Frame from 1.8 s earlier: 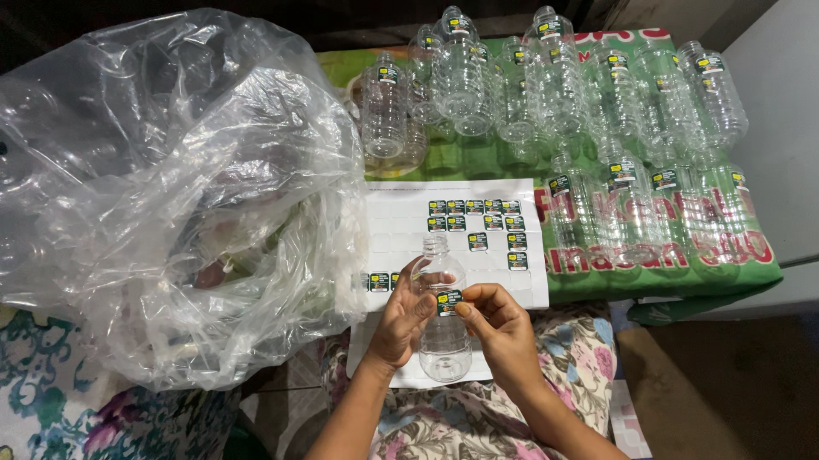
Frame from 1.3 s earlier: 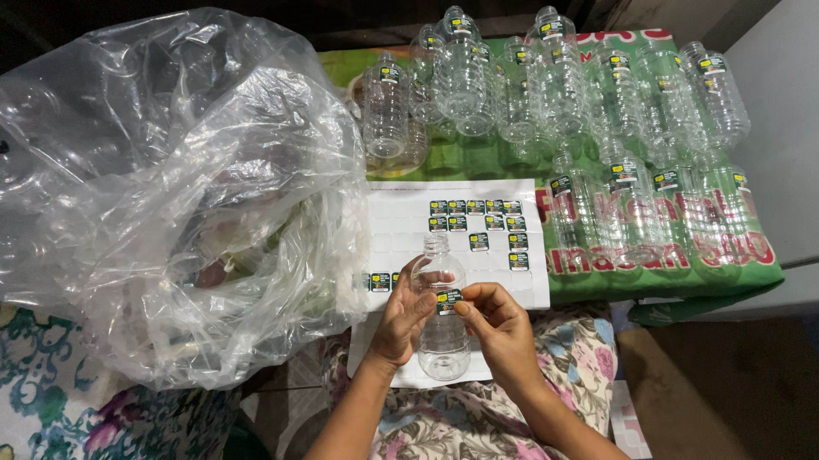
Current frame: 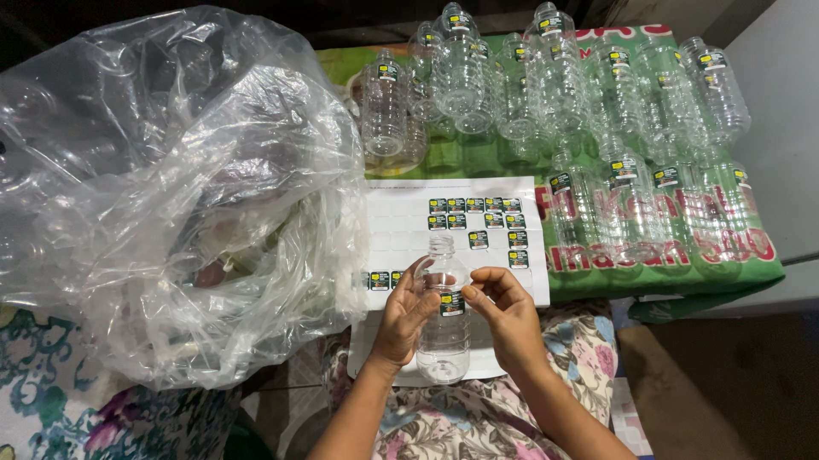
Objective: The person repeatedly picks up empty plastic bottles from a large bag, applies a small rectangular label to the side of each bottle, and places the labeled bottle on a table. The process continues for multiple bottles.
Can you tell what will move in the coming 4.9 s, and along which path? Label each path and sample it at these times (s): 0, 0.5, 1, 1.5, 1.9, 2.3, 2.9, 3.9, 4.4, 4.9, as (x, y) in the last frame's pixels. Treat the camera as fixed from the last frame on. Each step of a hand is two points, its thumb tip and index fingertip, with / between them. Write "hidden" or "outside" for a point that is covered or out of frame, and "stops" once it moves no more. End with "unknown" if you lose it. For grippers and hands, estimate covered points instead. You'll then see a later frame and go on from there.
clear plastic bottle: (443, 312) (439, 308) (455, 255) (729, 220) (713, 213) (694, 212) (693, 205) stops
small black and yellow label: (450, 303) (438, 289) (451, 229) (744, 188) (724, 183) (703, 181) (691, 173) stops
large clear plastic bag: (186, 197) (186, 197) (186, 197) (186, 197) (186, 197) (186, 197) (186, 197) (158, 222) (170, 227) (171, 220)
left hand: (436, 296)/(434, 258) (421, 282)/(426, 254) (416, 252)/(430, 231) (581, 275)/(580, 241) (644, 270)/(633, 225) (637, 274)/(624, 231) (569, 258)/(557, 220) (293, 272)/(263, 246) (278, 267)/(251, 245) (296, 264)/(293, 249)
right hand: (467, 291)/(472, 277) (459, 308)/(468, 288) (475, 306)/(494, 253) (733, 262)/(773, 242) (726, 246)/(773, 235) (710, 234)/(754, 227) (725, 230)/(758, 231) (256, 241)/(243, 221) (215, 209)/(215, 186) (268, 241)/(266, 240)

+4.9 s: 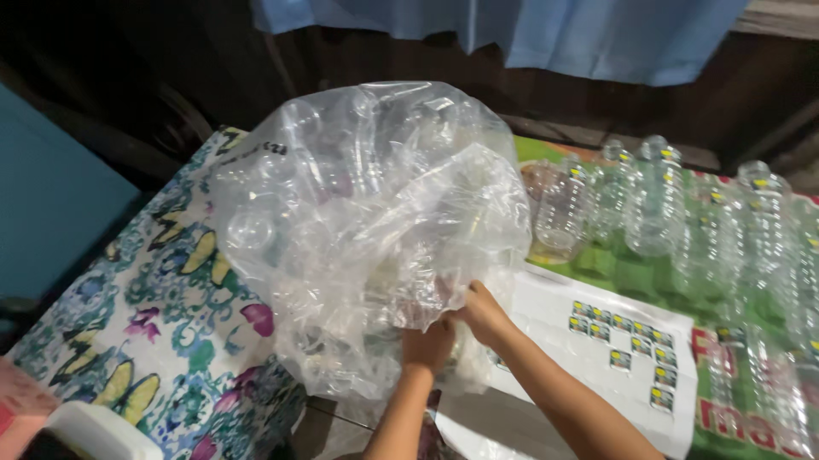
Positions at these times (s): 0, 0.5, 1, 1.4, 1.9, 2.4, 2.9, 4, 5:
clear plastic bottle: (429, 275) (554, 365) (624, 401) (633, 414) (632, 416) (592, 392) (548, 353) stops
left hand: (455, 313)/(453, 298) (507, 354)/(509, 332) (630, 406)/(604, 348) (634, 397)/(604, 354) (625, 395)/(628, 362) (605, 372)/(584, 337) (568, 334)/(543, 316) stops
right hand: (446, 285)/(438, 281) (614, 400)/(570, 376) outside/(655, 418) outside/(704, 443) outside/(658, 418) (627, 442)/(637, 414) (663, 385)/(669, 373) (649, 334)/(641, 317) (652, 330)/(651, 323)

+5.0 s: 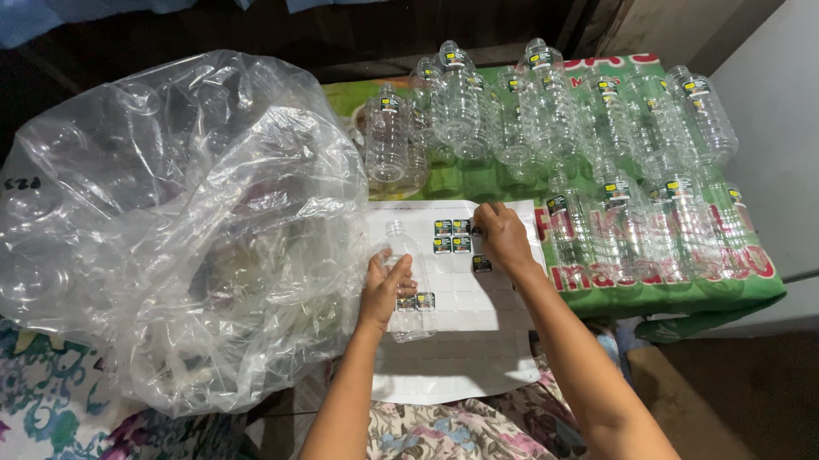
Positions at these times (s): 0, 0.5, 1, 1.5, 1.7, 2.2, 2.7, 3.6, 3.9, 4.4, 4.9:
clear plastic bottle: (406, 282) (404, 282) (432, 269) (435, 267) (435, 267) (434, 267) (448, 297) (418, 315) (429, 308) (441, 317) (441, 320)
small black and yellow label: (477, 226) (479, 225) (482, 225) (486, 224) (487, 224) (512, 211) (477, 255) (473, 278) (497, 267) (460, 306) (450, 311)
left hand: (406, 259)/(394, 251) (407, 259)/(394, 251) (437, 245)/(423, 233) (439, 238)/(426, 231) (440, 235)/(427, 230) (441, 234)/(430, 231) (433, 270)/(446, 247) (376, 284)/(438, 260) (417, 287)/(419, 258) (437, 297)/(428, 260) (429, 307)/(430, 264)
right hand: (484, 222)/(480, 217) (490, 229)/(482, 217) (465, 227)/(483, 221) (476, 225)/(482, 216) (480, 222)/(489, 213) (499, 211)/(502, 202) (477, 255)/(484, 239) (479, 276)/(475, 277) (507, 271)/(502, 271) (475, 306)/(472, 304) (463, 310)/(462, 313)

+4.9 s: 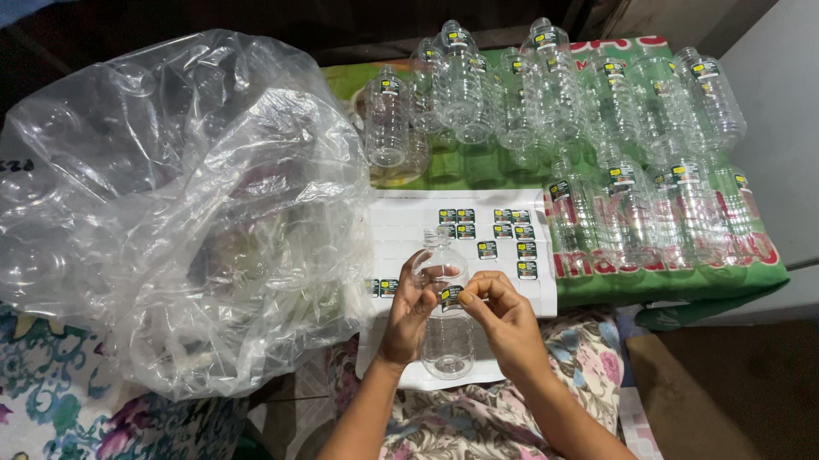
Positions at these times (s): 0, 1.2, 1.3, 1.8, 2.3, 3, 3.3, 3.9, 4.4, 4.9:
clear plastic bottle: (443, 307) (444, 307) (444, 307) (445, 306) (443, 305) (445, 305) (443, 305) (440, 277) (668, 218) outside
small black and yellow label: (452, 298) (450, 296) (450, 296) (451, 296) (449, 293) (450, 294) (444, 290) (433, 252) (680, 188) outside
left hand: (430, 294)/(431, 250) (442, 297)/(432, 251) (441, 295)/(432, 251) (436, 289)/(432, 251) (433, 285)/(430, 250) (435, 286)/(431, 251) (430, 281)/(429, 249) (421, 260)/(413, 231) (510, 294)/(498, 247) (637, 294)/(631, 240)
right hand: (465, 297)/(464, 300) (465, 295)/(463, 299) (465, 295)/(463, 299) (470, 291)/(464, 294) (470, 286)/(468, 284) (467, 283)/(467, 283) (464, 290)/(466, 284) (449, 328)/(468, 265) (652, 270)/(693, 229) (815, 247)/outside

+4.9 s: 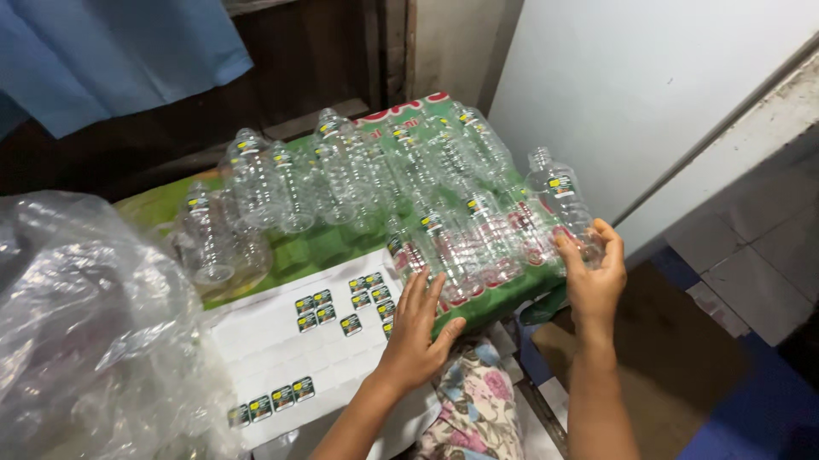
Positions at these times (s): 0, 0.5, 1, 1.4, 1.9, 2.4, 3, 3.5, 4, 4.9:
clear plastic bottle: (564, 208) (549, 215) (544, 212) (545, 213) (531, 215) stops
clear plastic bottle: hidden hidden hidden hidden hidden hidden hidden hidden (62, 449) (258, 366)
small black and yellow label: (559, 185) (534, 192) (529, 190) (532, 189) (520, 188) stops
large clear plastic bag: (102, 339) (102, 339) (102, 339) (102, 339) (102, 339) (102, 339) outside outside outside outside
left hand: (460, 321)/(441, 276) (474, 310)/(455, 264) unknown
right hand: (560, 236)/(592, 219) (552, 236)/(576, 220) (550, 226)/(569, 216) (562, 224)/(574, 216) (569, 237)/(588, 231) (289, 373)/(286, 357) (85, 407)/(57, 385) (88, 410)/(90, 386) (109, 397)/(90, 378) (295, 388)/(299, 353)

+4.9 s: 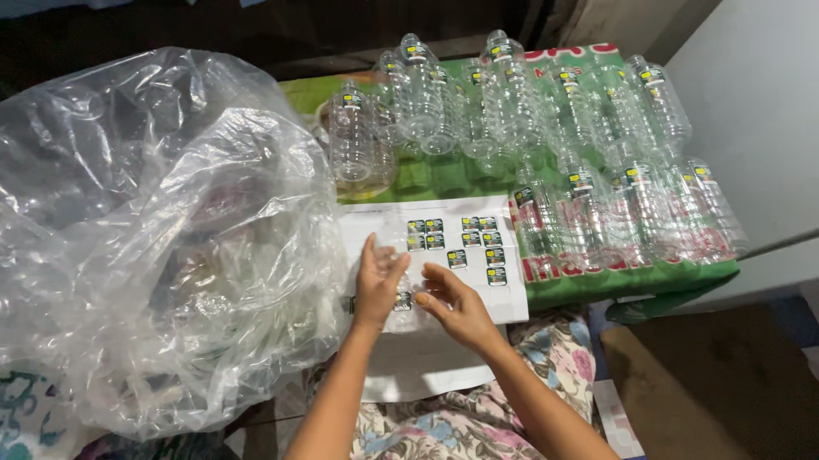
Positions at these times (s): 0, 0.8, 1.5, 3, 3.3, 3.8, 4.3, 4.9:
clear plastic bottle: (388, 266) (391, 269) (391, 270) (391, 269) (392, 272) (391, 274) (396, 274) (416, 265)
small black and yellow label: (457, 258) (457, 258) (457, 258) (459, 259) (460, 259) (474, 246) (464, 263) (456, 255)
left hand: (405, 259)/(376, 234) (386, 256)/(373, 236) (388, 254)/(375, 235) (386, 254)/(372, 236) (387, 255)/(375, 237) (384, 261)/(370, 241) (392, 255)/(376, 239) (428, 245)/(398, 228)
right hand: (421, 296)/(426, 267) (463, 263)/(468, 248) (465, 261)/(469, 252) (463, 265)/(464, 253) (471, 259)/(472, 255) (478, 253)/(482, 247) (466, 267)/(470, 258) (458, 261)/(461, 253)

